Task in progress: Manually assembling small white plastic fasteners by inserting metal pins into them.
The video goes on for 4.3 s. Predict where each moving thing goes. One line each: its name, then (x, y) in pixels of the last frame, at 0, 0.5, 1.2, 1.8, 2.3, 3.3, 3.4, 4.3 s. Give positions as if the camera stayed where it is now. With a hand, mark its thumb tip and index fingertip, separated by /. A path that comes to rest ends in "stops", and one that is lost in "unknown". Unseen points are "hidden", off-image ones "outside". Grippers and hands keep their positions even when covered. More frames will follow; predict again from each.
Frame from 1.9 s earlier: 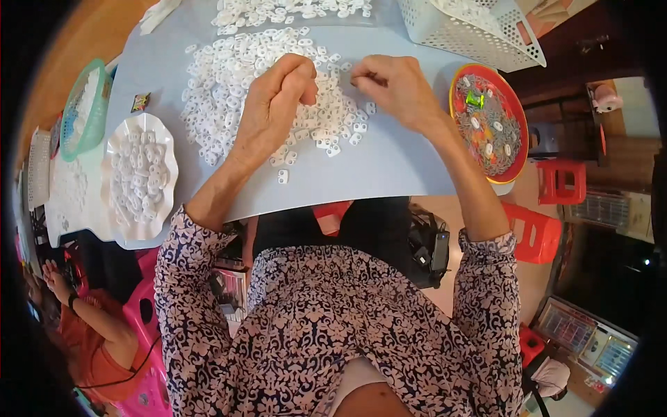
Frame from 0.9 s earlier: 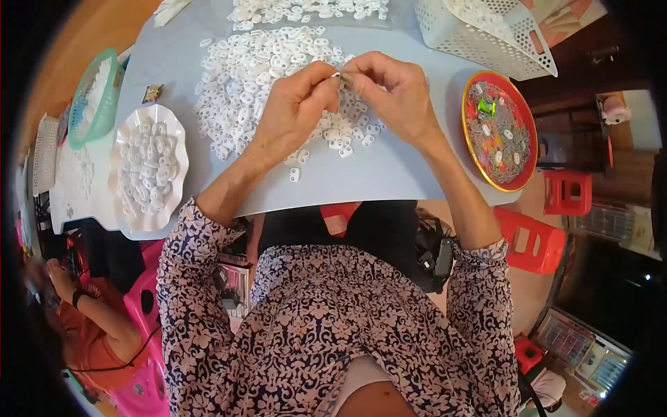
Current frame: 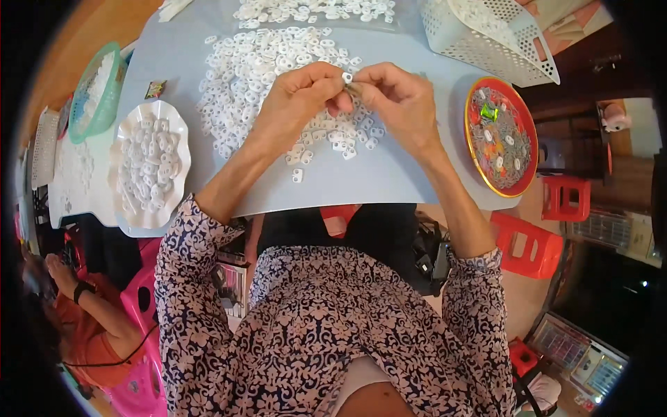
small white plastic fastener: (347, 77) (349, 87) (346, 83) (337, 90) (343, 98) (347, 102) stops
left hand: (338, 79)/(350, 87) (338, 81)/(349, 94) (340, 94)/(347, 96) (337, 97)/(344, 105) (339, 104)/(344, 113) (340, 107)/(344, 111) (340, 108)/(344, 112) (344, 110)/(349, 114)
right hand: (361, 90)/(357, 80) (364, 88)/(356, 84) (359, 87)/(356, 87) (434, 90)/(432, 87) (438, 120)/(442, 118) (430, 101)/(430, 99) (429, 100)/(427, 97) (429, 109)/(423, 99)

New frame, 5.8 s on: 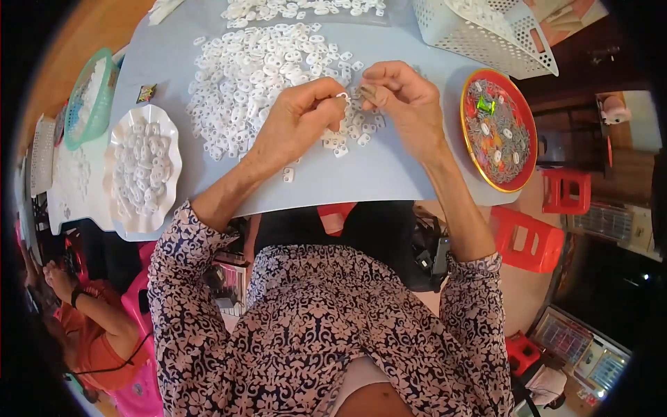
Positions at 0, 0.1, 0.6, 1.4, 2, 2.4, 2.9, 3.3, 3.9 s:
small metal pin: (361, 89) (357, 87) (355, 91) (355, 90) (351, 100) (362, 96) (355, 102) hidden hidden
right hand: (368, 89)/(364, 76) (366, 88)/(360, 74) (362, 97)/(360, 82) (366, 87)/(357, 105) (361, 108)/(365, 111) (370, 107)/(371, 107) (367, 110)/(368, 113) stops

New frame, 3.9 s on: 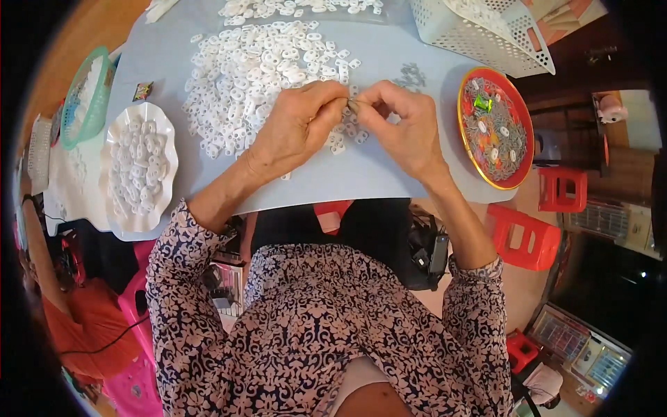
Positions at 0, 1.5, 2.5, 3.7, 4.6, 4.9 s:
left hand: (340, 109)/(345, 102) (342, 107)/(347, 106) (345, 112)/(351, 122) (336, 109)/(343, 97) (338, 111)/(346, 123) (339, 101)/(347, 115)

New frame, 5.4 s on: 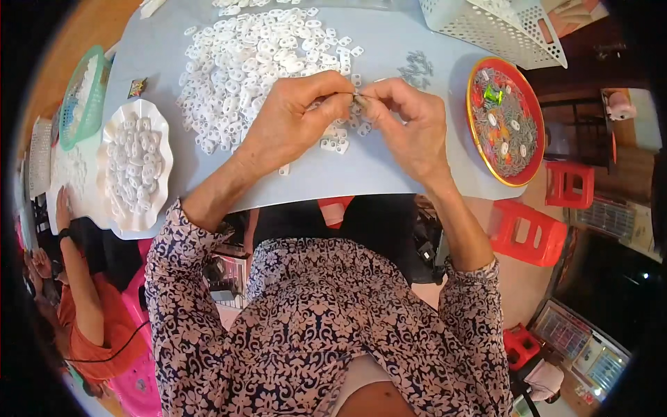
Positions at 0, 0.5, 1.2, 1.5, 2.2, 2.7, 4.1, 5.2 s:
left hand: (345, 103)/(351, 102) (346, 106)/(352, 101) (331, 98)/(338, 103) (333, 96)/(336, 105) (323, 61)/(330, 82) (331, 69)/(334, 89) (333, 73)/(344, 87) (330, 85)/(337, 91)
right hand: (364, 105)/(364, 99) (365, 99)/(359, 109) (355, 101)/(351, 98) (358, 103)/(356, 100) (427, 98)/(426, 95) (388, 81)/(385, 75) (353, 84)/(351, 66) (352, 83)/(347, 83)

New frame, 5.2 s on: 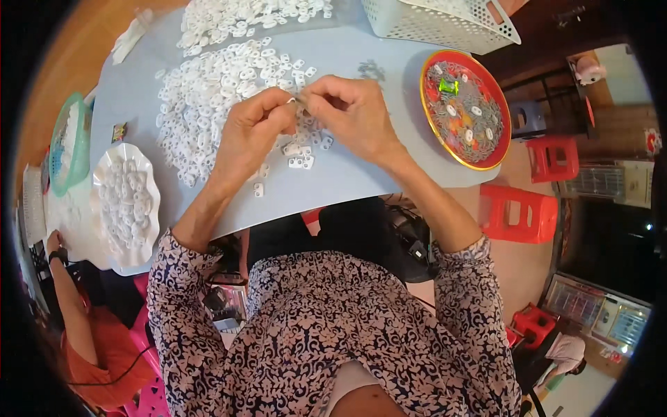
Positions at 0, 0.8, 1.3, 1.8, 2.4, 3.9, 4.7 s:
small white plastic fastener: (293, 100) (296, 104) (299, 106) (299, 107) (301, 108) (306, 110) (292, 98)
left hand: (290, 107)/(298, 111) (294, 112)/(297, 120) (295, 116)/(299, 122) (298, 117)/(301, 121) (299, 117)/(303, 122) (303, 118)/(306, 124) (289, 106)/(297, 108)
right hand: (310, 101)/(306, 102) (388, 83)/(390, 78) (378, 98)/(377, 94) (376, 98)/(376, 95) (372, 96)/(373, 94) (359, 91)/(362, 89) (327, 91)/(331, 88)

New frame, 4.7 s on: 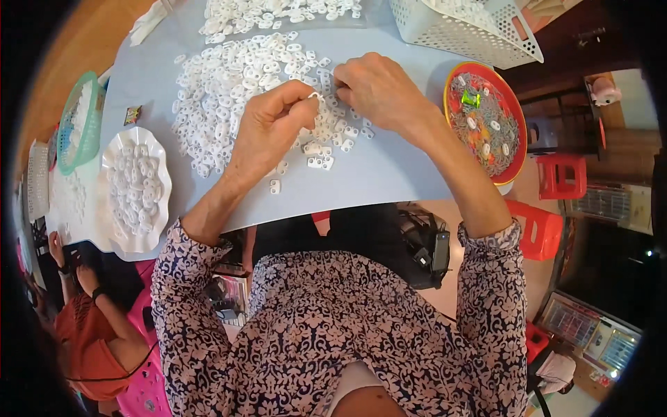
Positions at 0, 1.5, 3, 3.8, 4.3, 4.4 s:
small white plastic fastener: (316, 96) (317, 93) (326, 98) (322, 92) (339, 79) (339, 80)
left hand: (312, 104)/(319, 106) (309, 103)/(312, 109) (319, 107)/(321, 117) (315, 101)/(321, 111) (281, 73)/(290, 70) (281, 75)/(286, 69)
right hand: (349, 91)/(354, 88) (337, 91)/(330, 82) (331, 90)/(332, 95) (336, 92)/(333, 95) (341, 85)/(339, 81) (343, 85)/(340, 81)

